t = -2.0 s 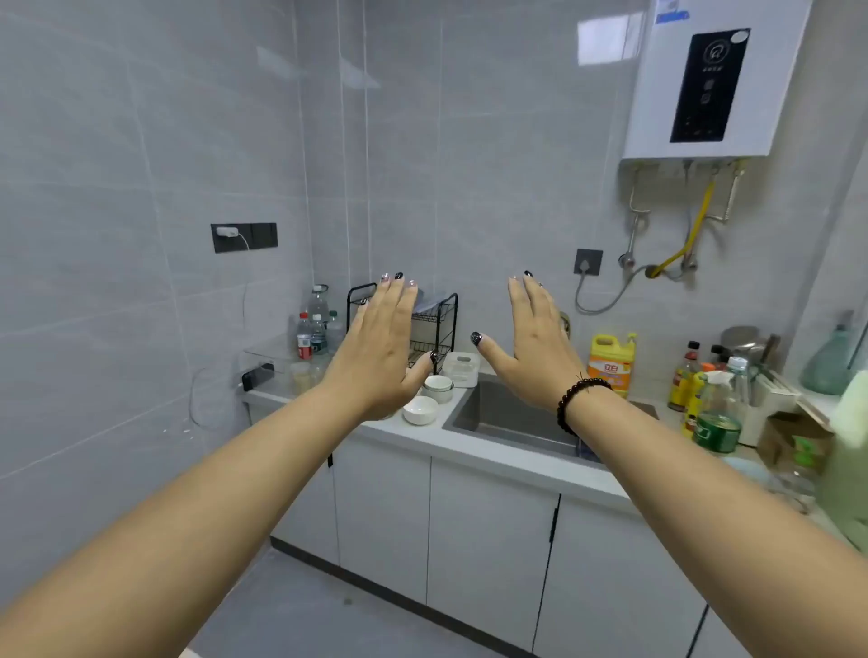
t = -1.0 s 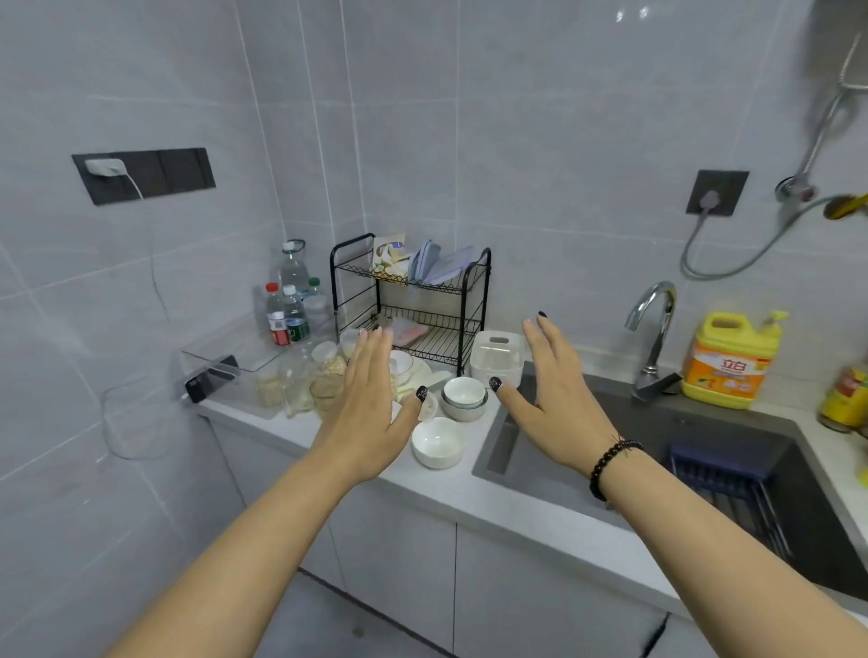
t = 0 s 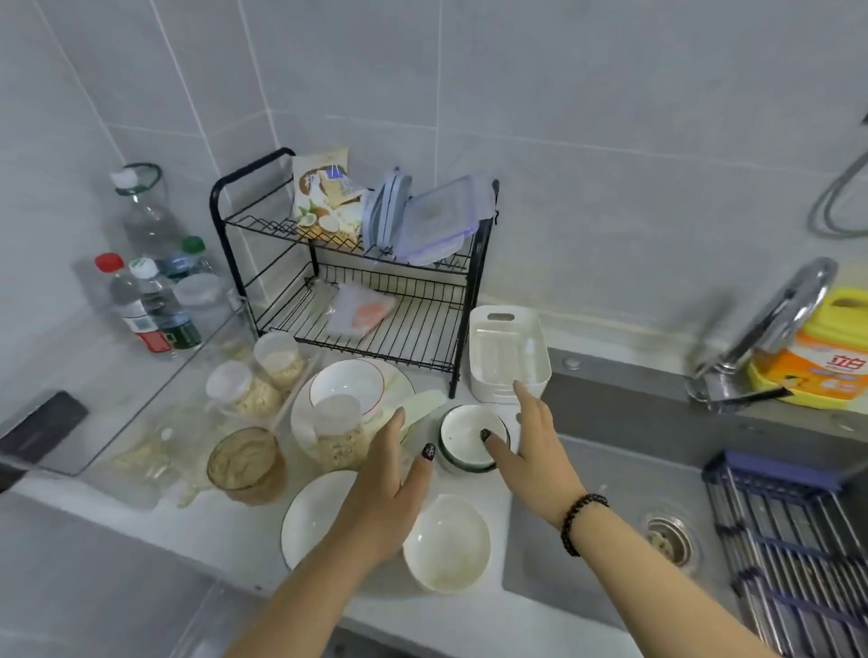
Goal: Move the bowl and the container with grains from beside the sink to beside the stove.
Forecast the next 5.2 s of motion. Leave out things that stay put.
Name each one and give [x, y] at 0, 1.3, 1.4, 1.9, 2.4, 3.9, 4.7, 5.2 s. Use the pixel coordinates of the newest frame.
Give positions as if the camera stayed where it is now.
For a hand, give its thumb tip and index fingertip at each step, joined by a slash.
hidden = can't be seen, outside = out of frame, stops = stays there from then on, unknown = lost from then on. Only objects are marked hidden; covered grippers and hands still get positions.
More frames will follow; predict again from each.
stack of small green-patterned bowls: [472, 438] [470, 421] [469, 412] [430, 413] [391, 430] [246, 421] [234, 436] [256, 418]
clear container of oat grains: [415, 490] [415, 490] [415, 490] [415, 490] [415, 490] [387, 457] [387, 445] [378, 455]
clear container of oat grains: [339, 431] [339, 431] [339, 431] [339, 431] [339, 431] [339, 431] [328, 435] [344, 397]
left hand: [426, 450]/[403, 405] [421, 432]/[418, 410] [435, 417]/[424, 407] [422, 396]/[427, 408] [360, 427]/[378, 422] [205, 416]/[224, 414] [187, 434]/[202, 427] [215, 413]/[232, 410]
right hand: [485, 432]/[515, 377] [452, 455]/[483, 362] [456, 452]/[475, 353] [423, 454]/[422, 341] [388, 457]/[399, 342] [347, 422]/[367, 400] [336, 432]/[311, 389] [354, 404]/[355, 344]

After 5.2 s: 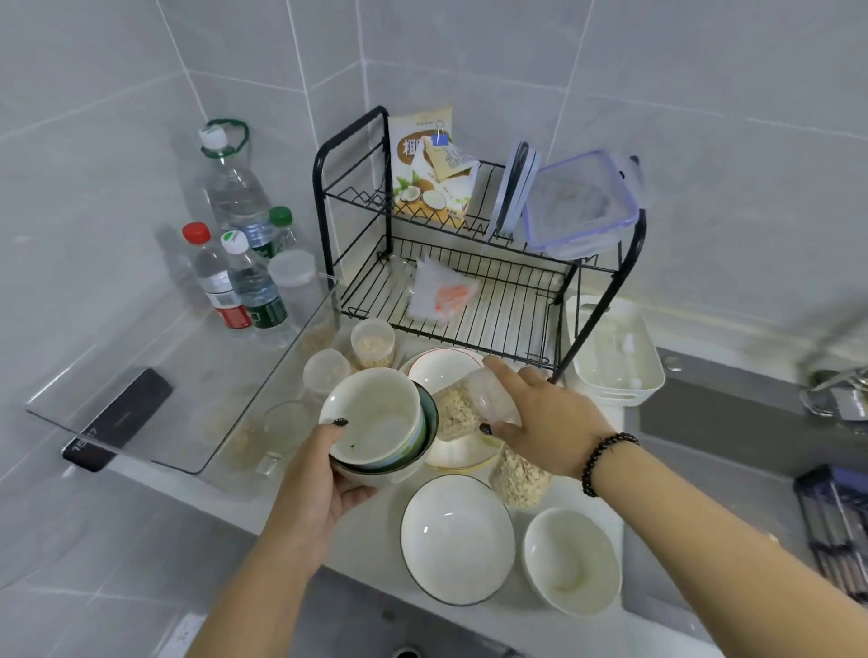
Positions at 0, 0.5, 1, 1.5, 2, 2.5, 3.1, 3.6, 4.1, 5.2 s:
stack of small green-patterned bowls: [380, 423] [503, 438] [767, 639] outside hidden hidden hidden hidden hidden hidden
clear container of oat grains: [519, 475] [620, 576] outside hidden hidden hidden hidden hidden hidden hidden
clear container of oat grains: [472, 404] [603, 464] outside hidden hidden hidden hidden hidden hidden hidden
left hand: [346, 420]/[362, 417] [474, 424]/[488, 422] [715, 588]/[740, 599] outside unknown
right hand: [488, 415]/[486, 346] [618, 493]/[658, 421] outside unknown

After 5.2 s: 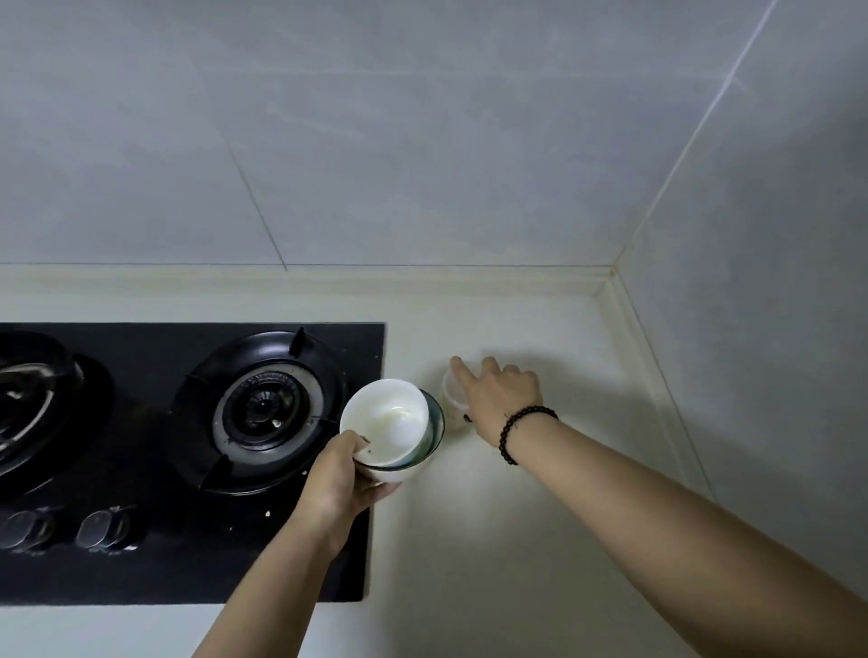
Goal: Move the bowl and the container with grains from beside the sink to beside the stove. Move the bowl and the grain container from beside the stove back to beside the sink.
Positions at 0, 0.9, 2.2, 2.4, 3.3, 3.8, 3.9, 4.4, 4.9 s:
stack of small green-patterned bowls: [392, 429] [379, 470] [421, 481] [422, 483] [417, 503] [417, 503] [417, 503] hidden hidden
left hand: [364, 446]/[379, 436] [350, 491]/[363, 481] [394, 477]/[400, 465] [398, 479]/[401, 466] [340, 508]/[356, 497] outside outside unknown
right hand: [476, 408]/[457, 348] [477, 443]/[506, 365] [400, 532]/[454, 417] [402, 536]/[452, 424] [396, 541]/[410, 440] outside/[172, 585] outside/[98, 646] outside unknown

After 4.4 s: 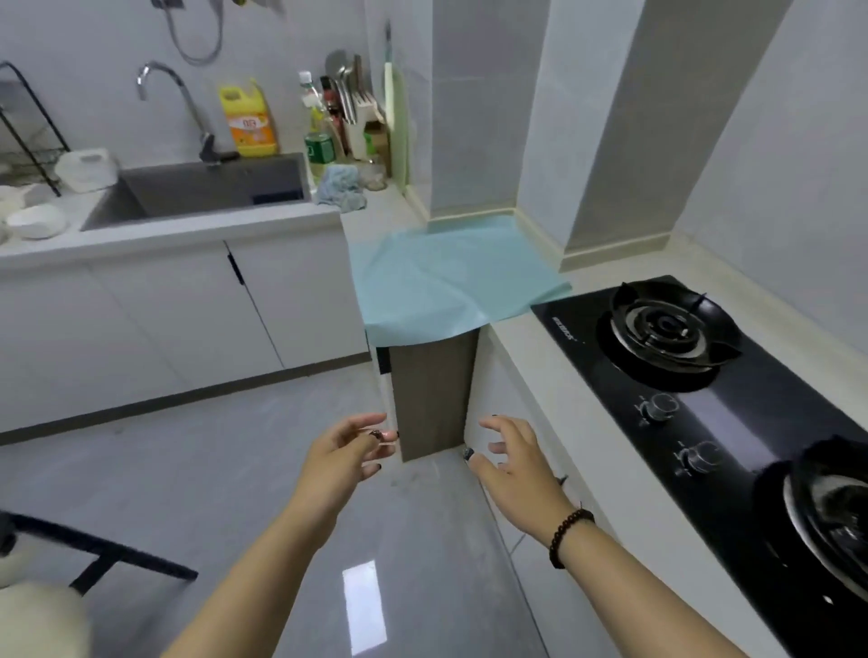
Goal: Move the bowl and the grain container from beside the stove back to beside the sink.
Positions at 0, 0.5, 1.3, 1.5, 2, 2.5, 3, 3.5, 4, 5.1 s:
plain white bowl: [37, 221] [37, 221] [37, 221] [37, 221] [37, 221] [37, 221] [20, 220] [27, 221] outside outside
left hand: [370, 436]/[386, 419] [157, 377]/[166, 358] [24, 268]/[26, 257] outside outside outside outside outside outside outside
right hand: [469, 448]/[473, 417] [263, 339]/[269, 321] [102, 241]/[95, 230] [42, 229]/[36, 219] outside outside outside/[2, 191] outside/[11, 194] outside outside

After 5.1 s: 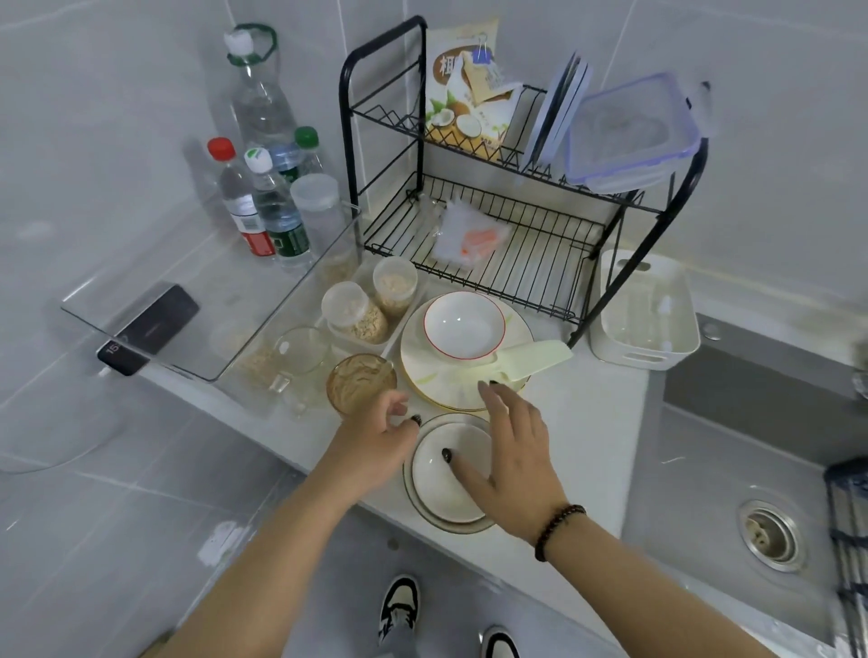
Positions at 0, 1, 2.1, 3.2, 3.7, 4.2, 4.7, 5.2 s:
large white bowl with dark rim: [450, 478] [450, 478] [450, 478] [456, 518] [446, 523] [522, 553] outside outside
white bowl with red rim: [464, 327] [465, 321] [471, 461] [460, 467] [464, 473] [551, 498] outside outside
left hand: [416, 417]/[413, 391] [433, 291]/[438, 302] [381, 419]/[428, 432] [415, 438]/[424, 447] [422, 441]/[435, 444] [514, 444]/[526, 448] [775, 654]/outside outside
right hand: [447, 450]/[477, 386] [452, 355]/[499, 284] [460, 517]/[505, 411] [509, 457]/[493, 442] [516, 466]/[499, 449] [626, 513]/[601, 491] outside unknown

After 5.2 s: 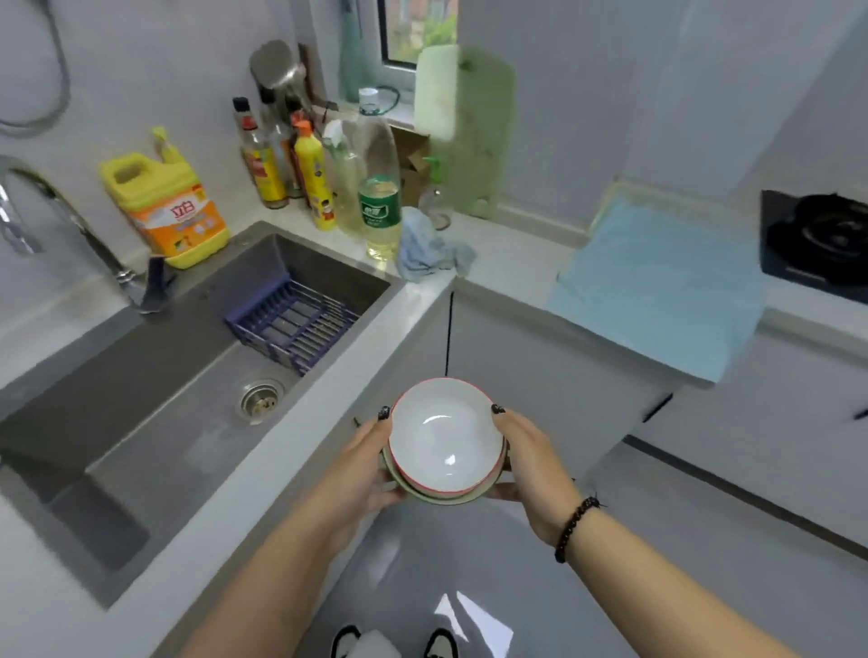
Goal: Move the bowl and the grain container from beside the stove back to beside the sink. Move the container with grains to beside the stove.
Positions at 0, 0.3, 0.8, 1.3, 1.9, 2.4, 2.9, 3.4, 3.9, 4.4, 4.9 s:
large white bowl with dark rim: [445, 497] [584, 467] [816, 450] outside outside outside outside outside outside outside outside
white bowl with red rim: [445, 436] [607, 410] [866, 405] outside outside outside outside outside outside outside outside
left hand: [399, 411]/[412, 414] [563, 374]/[572, 387] [824, 361]/[826, 380] outside outside outside outside outside outside outside outside
right hand: [493, 412]/[471, 412] [655, 412]/[628, 404] outside outside outside outside outside outside outside outside outside

